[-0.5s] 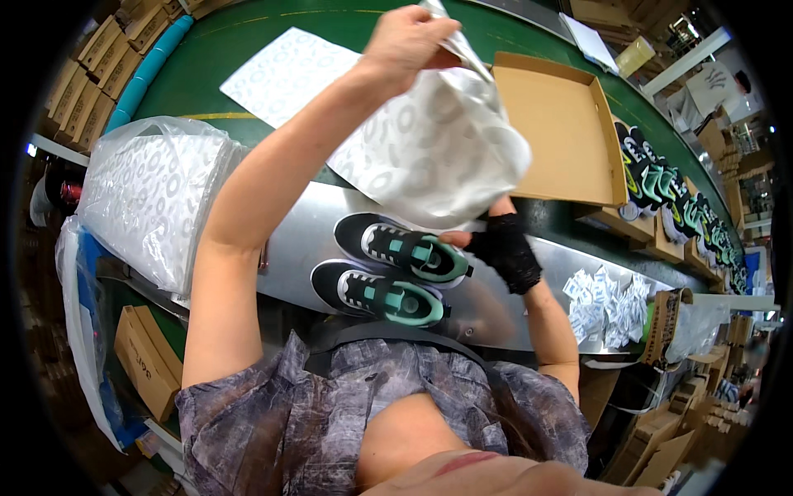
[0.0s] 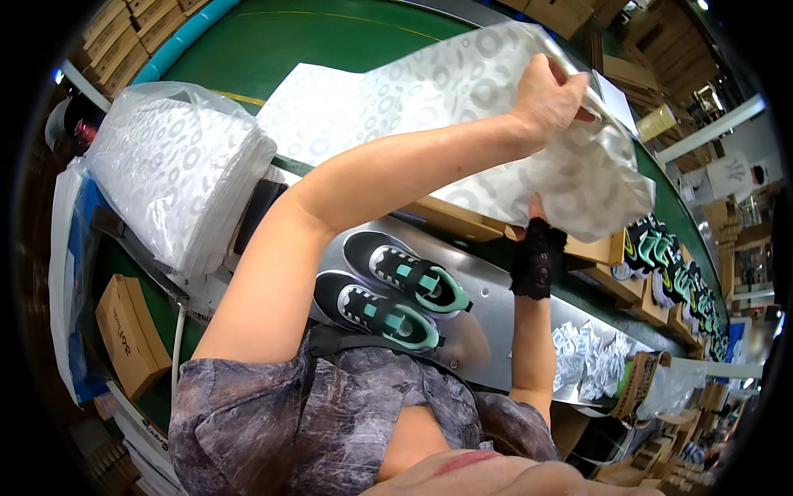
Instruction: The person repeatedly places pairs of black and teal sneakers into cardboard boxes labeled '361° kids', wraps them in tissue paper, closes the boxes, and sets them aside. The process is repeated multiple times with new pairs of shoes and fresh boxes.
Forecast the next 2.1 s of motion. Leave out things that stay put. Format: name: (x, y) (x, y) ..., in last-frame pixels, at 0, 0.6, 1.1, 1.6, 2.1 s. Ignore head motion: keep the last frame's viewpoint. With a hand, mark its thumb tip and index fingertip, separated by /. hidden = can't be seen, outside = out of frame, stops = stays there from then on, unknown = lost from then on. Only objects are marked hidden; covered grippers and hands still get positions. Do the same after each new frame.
white patterned tissue paper sheet: (465, 105) (517, 136) (494, 163) (538, 143) (532, 156)
white patterned tissue paper sheet: hidden hidden (565, 112) (333, 81) (234, 111)
left hand: (590, 76)/(568, 73) (536, 215)/(548, 150) (528, 97)/(523, 111) (283, 86)/(281, 82) (304, 94)/(283, 126)
right hand: (536, 201)/(549, 193) (566, 164)/(568, 164) (562, 179)/(564, 176) (639, 236)/(631, 232) (632, 256)/(628, 261)

